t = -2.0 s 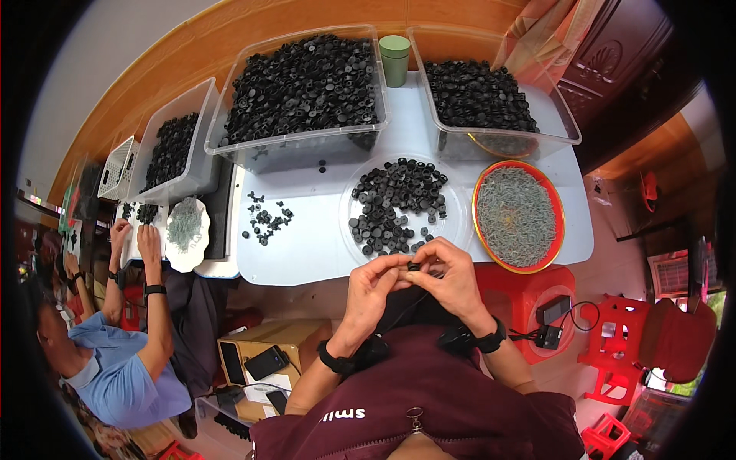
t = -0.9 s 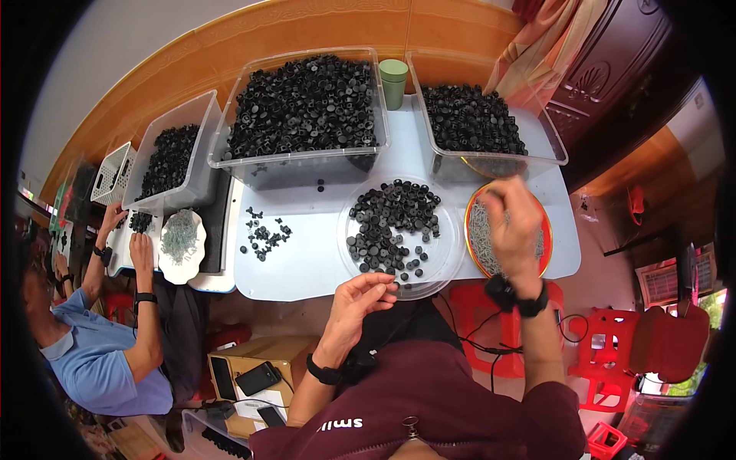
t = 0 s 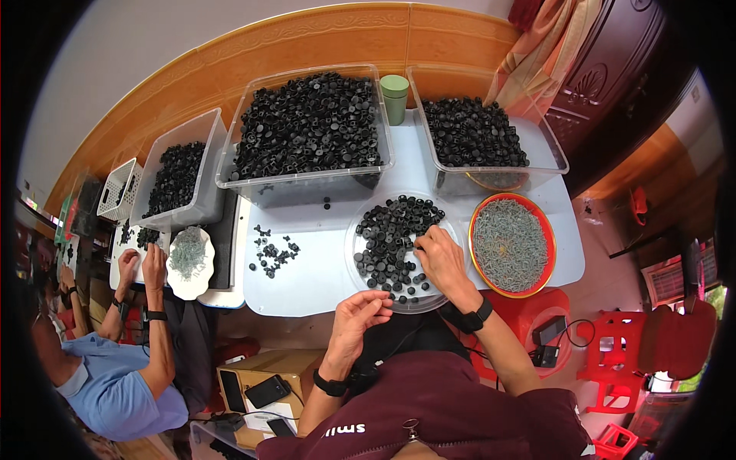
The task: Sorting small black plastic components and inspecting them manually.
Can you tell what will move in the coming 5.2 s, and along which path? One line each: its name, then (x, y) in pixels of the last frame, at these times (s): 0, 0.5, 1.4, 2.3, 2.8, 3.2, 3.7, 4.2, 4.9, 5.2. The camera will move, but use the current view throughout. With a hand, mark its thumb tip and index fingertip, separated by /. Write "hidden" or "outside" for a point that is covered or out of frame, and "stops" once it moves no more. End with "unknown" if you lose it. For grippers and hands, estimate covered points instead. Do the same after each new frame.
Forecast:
small black plastic disc: hidden (417, 273) (409, 298) (420, 296) (423, 298) (424, 301) (432, 303) (444, 290) (441, 301) (444, 303)
small metal pin: hidden hidden hidden (455, 292) (428, 299) hidden hidden hidden hidden hidden
left hand: (378, 300)/(386, 294) (392, 293)/(399, 288) (400, 295)/(407, 290) (410, 296)/(416, 288) (415, 300)/(419, 291) (420, 306)/(422, 296) (423, 302)/(422, 291) (409, 248)/(398, 241) (401, 250)/(402, 243) (403, 271)/(399, 259)
right hand: (420, 252)/(420, 245) (419, 277)/(423, 267) (496, 255)/(499, 253) (462, 283)/(465, 281) (437, 302)/(439, 300) (435, 305)/(436, 302) (432, 310)/(433, 300) (441, 297)/(440, 285) (437, 307)/(438, 294) (440, 308)/(442, 297)

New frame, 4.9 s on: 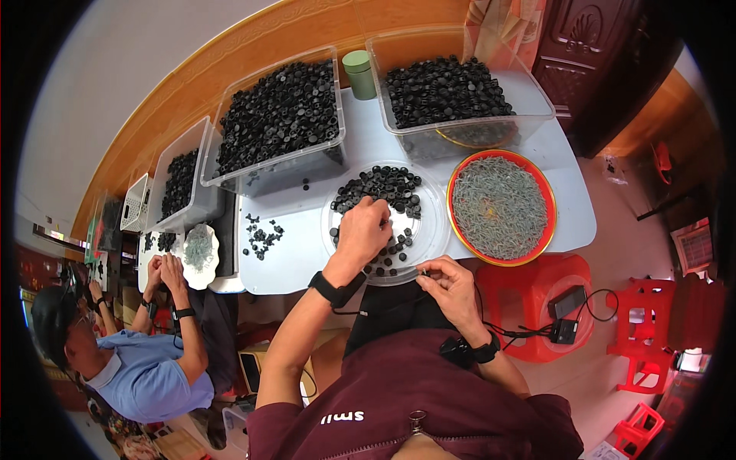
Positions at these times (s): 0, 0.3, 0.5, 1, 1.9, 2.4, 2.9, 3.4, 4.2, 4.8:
small black plastic disc: (423, 273) (427, 274) (421, 270) (387, 273) (388, 274) (388, 279) (388, 280) (389, 281) (389, 279) (396, 278)
small black plastic cap: hidden (373, 238) (375, 262) (380, 271) (384, 272) (385, 277) (386, 280) (386, 279) (388, 278) (395, 277)
left hand: (382, 222)/(382, 215) (375, 242)/(369, 231) (369, 267)/(374, 249) (369, 273)/(378, 259) (377, 279)/(382, 264) (377, 281)/(383, 268) (377, 284)/(384, 270) (378, 283)/(383, 269) (384, 283)/(389, 273) (386, 277)/(393, 269)
right hand: (420, 279)/(420, 265) (423, 280)/(425, 268) (419, 278)/(420, 262) (391, 278)/(389, 265) (388, 279)/(389, 268) (393, 285)/(395, 277) (395, 287)/(394, 282) (393, 288)/(395, 282) (394, 287)/(394, 276) (393, 284)/(397, 270)

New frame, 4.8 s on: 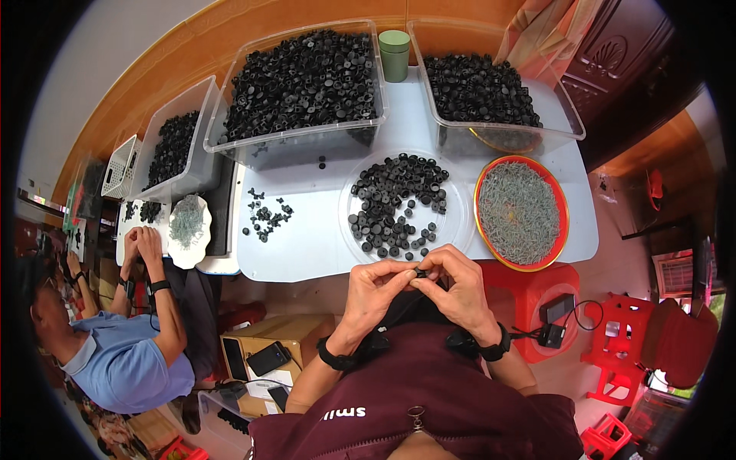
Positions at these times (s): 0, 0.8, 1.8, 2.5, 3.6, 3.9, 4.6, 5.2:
small black plastic disc: hidden hidden (403, 236) (393, 259) hidden hidden (394, 264) (397, 264)
left hand: (411, 272)/(417, 264) (388, 259)/(390, 240) (382, 254)/(387, 245) (388, 258)/(392, 250) unknown
right hand: (417, 280)/(424, 266) (492, 130)/(501, 110) (408, 242)/(408, 231) (500, 226)/(504, 221) (505, 215)/(508, 221) (508, 214)/(512, 220) (504, 212)/(507, 212) (512, 216)/(513, 213)

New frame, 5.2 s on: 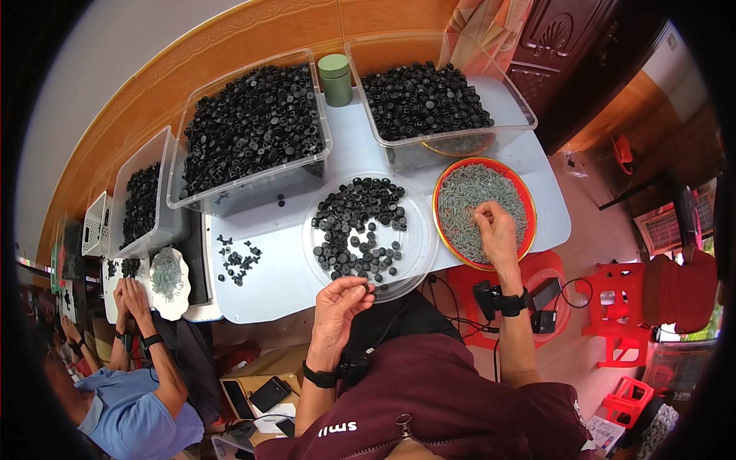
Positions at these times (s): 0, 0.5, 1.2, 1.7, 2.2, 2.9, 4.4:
small black plastic disc: (368, 287) (375, 284) (370, 288) (368, 287) (382, 287) (406, 281) (411, 275)
small metal pin: hidden (421, 245) (373, 285) hidden hidden hidden hidden
small black plastic cap: hidden hidden hidden hidden hidden (353, 240) (379, 260)
left hand: (360, 287)/(362, 279) (363, 286)/(366, 276) (361, 289)/(365, 277) (362, 289)/(364, 280) (372, 285)/(373, 278) (350, 247)/(354, 234) (370, 261)/(376, 249)
right hand: (477, 217)/(477, 215) (430, 245)/(415, 236) (378, 283)/(373, 279) (374, 285)/(370, 278) (382, 291)/(379, 278) (403, 287)/(402, 278) (411, 281)/(409, 269)

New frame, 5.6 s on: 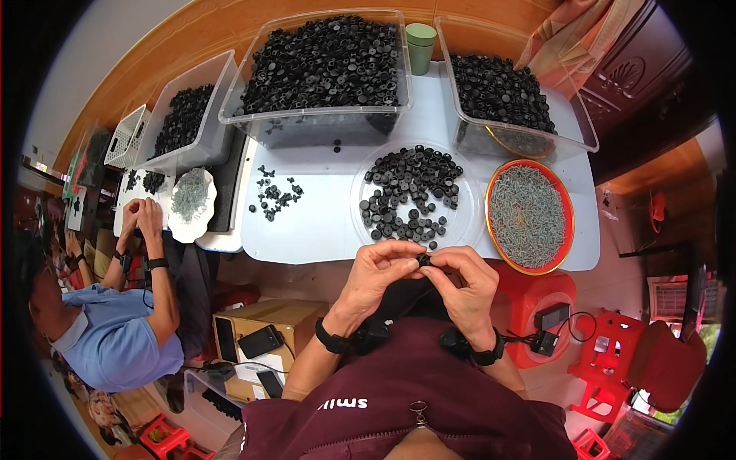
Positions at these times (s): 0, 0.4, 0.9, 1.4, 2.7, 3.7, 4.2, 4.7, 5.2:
left hand: (413, 263)/(419, 249) (416, 268)/(423, 254) (419, 271)/(424, 256) (415, 268)/(422, 256) (418, 271)/(424, 260) (420, 269)/(428, 261) (418, 265)/(431, 260) (392, 250)/(398, 234) (384, 248)/(391, 240)
right hand: (427, 269)/(434, 259) (432, 275)/(439, 269) (434, 276)/(440, 271) (433, 279)/(436, 275) (428, 276)/(431, 265) (426, 277)/(431, 265) (425, 272)/(434, 263) (506, 131)/(514, 113) (414, 215)/(417, 207)

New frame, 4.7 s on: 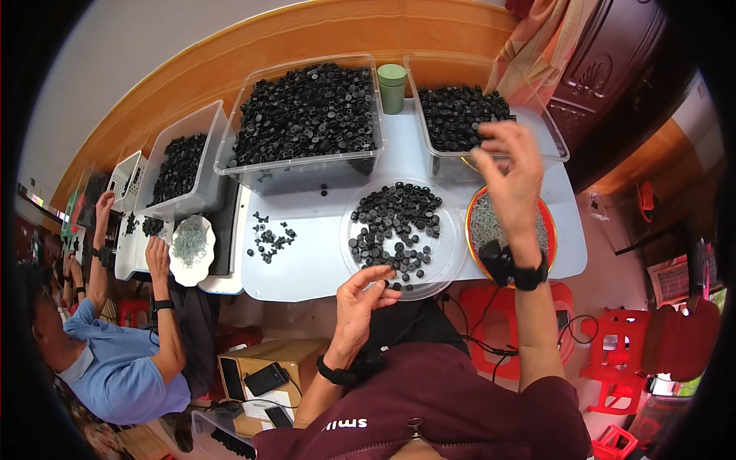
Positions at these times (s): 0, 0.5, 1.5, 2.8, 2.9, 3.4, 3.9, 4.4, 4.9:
small black plastic disc: hidden hidden (406, 253) (415, 263) (411, 266) (405, 272) (413, 276) (412, 279) (415, 283)
small metal pin: hidden hidden hidden hidden hidden hidden hidden (448, 264) (424, 281)
left hand: (382, 281)/(386, 265) (374, 280)/(381, 272) (400, 255)/(402, 244) (406, 264)/(410, 256) (404, 266)/(409, 257) (399, 271)/(403, 263) (406, 277)/(410, 269) (406, 280)/(408, 270) (406, 283)/(411, 271)
right hand: (473, 159)/(478, 142) (400, 247)/(402, 239) (414, 255)/(416, 244) (425, 270)/(429, 260) (445, 260)/(451, 250) (483, 229)/(487, 226) (505, 225)/(503, 227) (454, 267)/(449, 261) (426, 288)/(430, 275)

